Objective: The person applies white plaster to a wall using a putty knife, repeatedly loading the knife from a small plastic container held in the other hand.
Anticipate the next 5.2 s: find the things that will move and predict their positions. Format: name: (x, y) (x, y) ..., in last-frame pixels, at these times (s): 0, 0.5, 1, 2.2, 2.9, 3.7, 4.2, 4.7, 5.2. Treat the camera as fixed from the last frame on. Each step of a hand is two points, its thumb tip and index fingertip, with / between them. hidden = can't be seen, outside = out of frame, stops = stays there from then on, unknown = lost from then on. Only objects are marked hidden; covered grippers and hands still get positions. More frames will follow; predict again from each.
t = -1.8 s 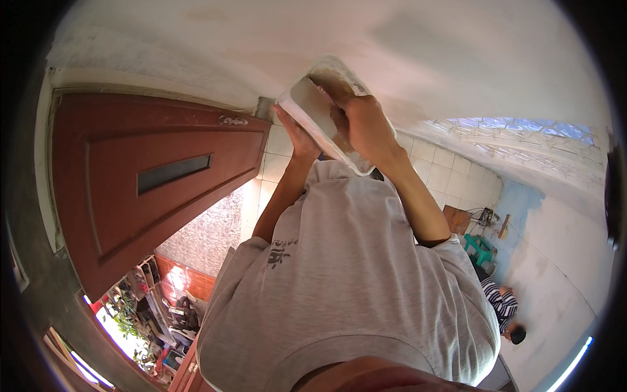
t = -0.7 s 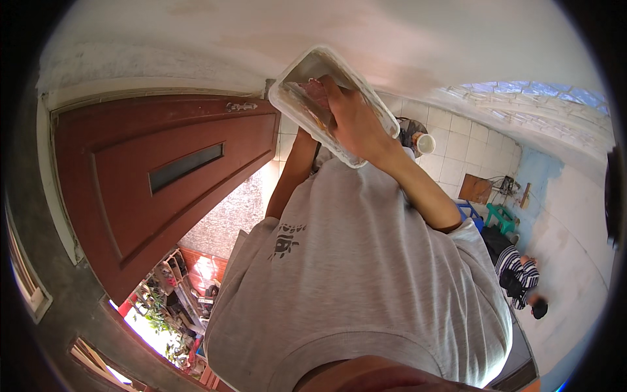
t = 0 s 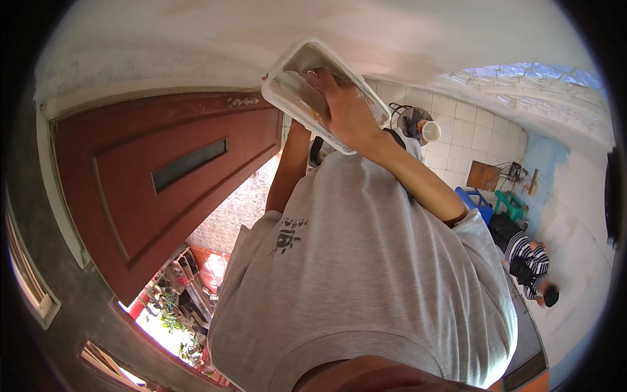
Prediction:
white rectangular plastic container: (323, 94) (325, 92) (318, 87) (315, 95) (316, 90) (360, 64) (359, 69) (365, 68) (366, 71)
red putty knife: (308, 86) (310, 85) (302, 89) (304, 87) (315, 85) (564, 65) hidden hidden hidden
left hand: (294, 83)/(310, 70) (286, 81)/(303, 67) (278, 82)/(298, 65) (256, 86)/(278, 61) (256, 84)/(282, 56) (329, 52)/(358, 46) (330, 55)/(359, 49) (337, 51)/(365, 49) (337, 52)/(365, 49)
right hand: (317, 101)/(317, 72) (325, 96)/(316, 71) (312, 104)/(308, 75) (320, 97)/(309, 72) (331, 88)/(326, 69) (568, 85)/(561, 75) unknown

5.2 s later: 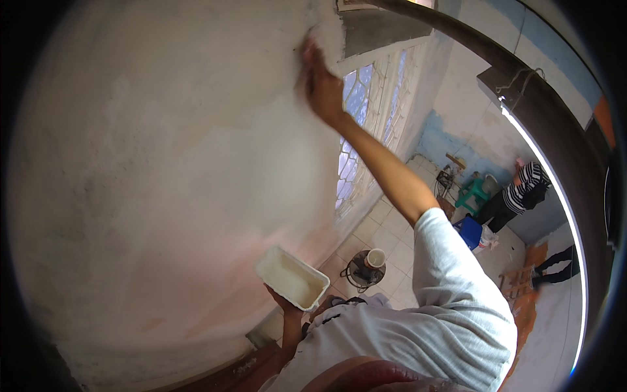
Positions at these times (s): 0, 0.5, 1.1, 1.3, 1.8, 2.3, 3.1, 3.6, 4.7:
white rectangular plastic container: (292, 279) (290, 279) (288, 279) (288, 277) (288, 275) (284, 279) (287, 271) stops
red putty knife: (309, 51) (325, 56) (303, 55) (332, 74) (299, 82) (288, 85) outside outside (273, 120)
right hand: (315, 77)/(317, 49) (329, 77)/(331, 54) (301, 77)/(310, 54) (334, 88)/(331, 69) (311, 93)/(300, 72) (297, 91)/(286, 64) (328, 13)/outside outside (300, 126)/(278, 110)

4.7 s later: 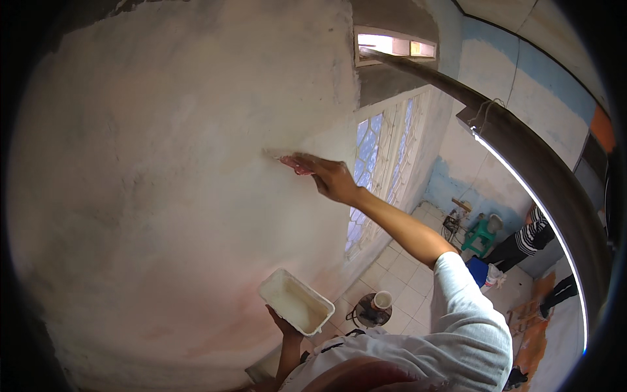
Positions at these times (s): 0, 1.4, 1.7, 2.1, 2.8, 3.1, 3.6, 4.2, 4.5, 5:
white rectangular plastic container: (296, 303) (295, 302) (300, 297) (296, 307) (262, 344) (261, 353) (272, 350) (271, 340) stops
red putty knife: (291, 162) (294, 2) outside (295, 211) (274, 333) (257, 345) (259, 339) (263, 326) (268, 329) (282, 319)
left hand: (268, 305)/(282, 290) (268, 305)/(284, 290) (269, 305)/(284, 288) (256, 317)/(270, 294) (224, 367)/(231, 338) (227, 374)/(232, 347) (234, 370)/(241, 342) stops
right hand: (314, 169)/(296, 152) (301, 14)/(305, 5) (340, 2)/outside (306, 209)/(304, 201) (278, 331)/(271, 322) (255, 343)/(265, 339) (254, 336)/(260, 331) (269, 325)/(270, 320) (269, 329)/(272, 323) (286, 317)/(284, 310)

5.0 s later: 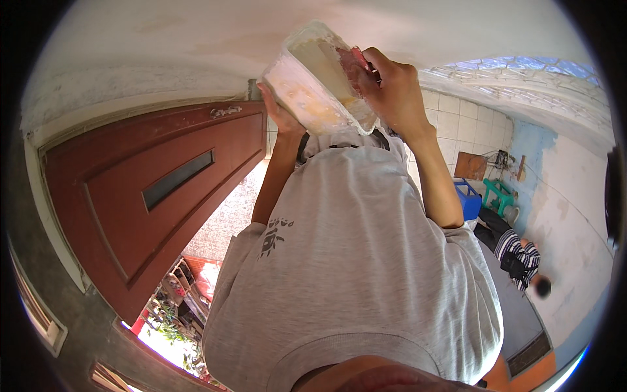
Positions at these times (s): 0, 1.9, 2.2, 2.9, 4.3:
white rectangular plastic container: (318, 80) (326, 82) (324, 82) (317, 82) (341, 54)

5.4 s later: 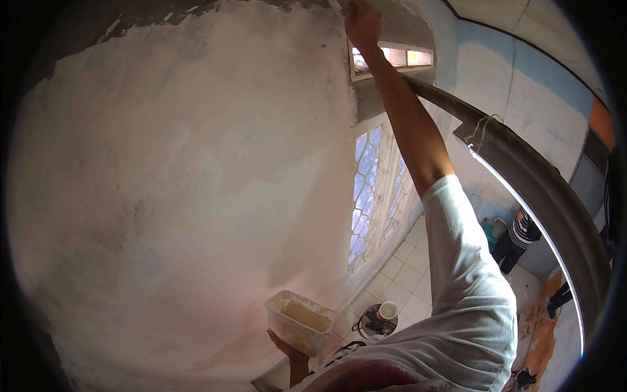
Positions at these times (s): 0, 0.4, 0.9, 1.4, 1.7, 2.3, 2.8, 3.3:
white rectangular plastic container: (301, 321) (294, 324) (297, 322) (297, 320) (280, 319) (288, 313) (304, 308) (295, 309)
red putty knife: (348, 8) (329, 15) (343, 7) (302, 138) (287, 239) (318, 237) (340, 213) (330, 17)
left hand: (269, 331)/(282, 315) (263, 334)/(276, 317) (265, 335)/(278, 319) (260, 332)/(267, 318) (242, 337)/(251, 317) (246, 329)/(256, 309) (262, 322)/(276, 304) (262, 318)/(277, 301)
right hand: (345, 6)/outside (335, 14)/(335, 8) (337, 5)/outside (314, 127)/(309, 128) (305, 219)/(296, 219) (312, 238)/(293, 248) (337, 211)/(322, 201) (350, 8)/(341, 7)

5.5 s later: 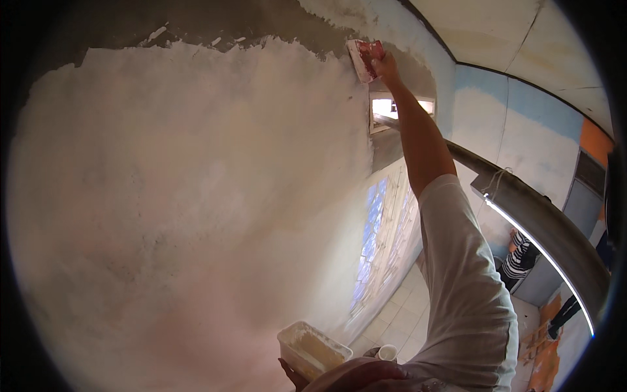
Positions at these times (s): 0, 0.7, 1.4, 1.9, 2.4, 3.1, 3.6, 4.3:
red putty knife: (364, 59) (363, 50) (372, 45) (361, 52) (380, 55) (385, 63) (369, 64) (338, 69)
right hand: (373, 57)/(379, 52) (371, 49)/(380, 40) (372, 49)/(387, 46) (364, 38)/(373, 44) (387, 41)/(394, 46) (400, 43)/(402, 44) (371, 47)/(378, 40) (345, 83)/(342, 74)

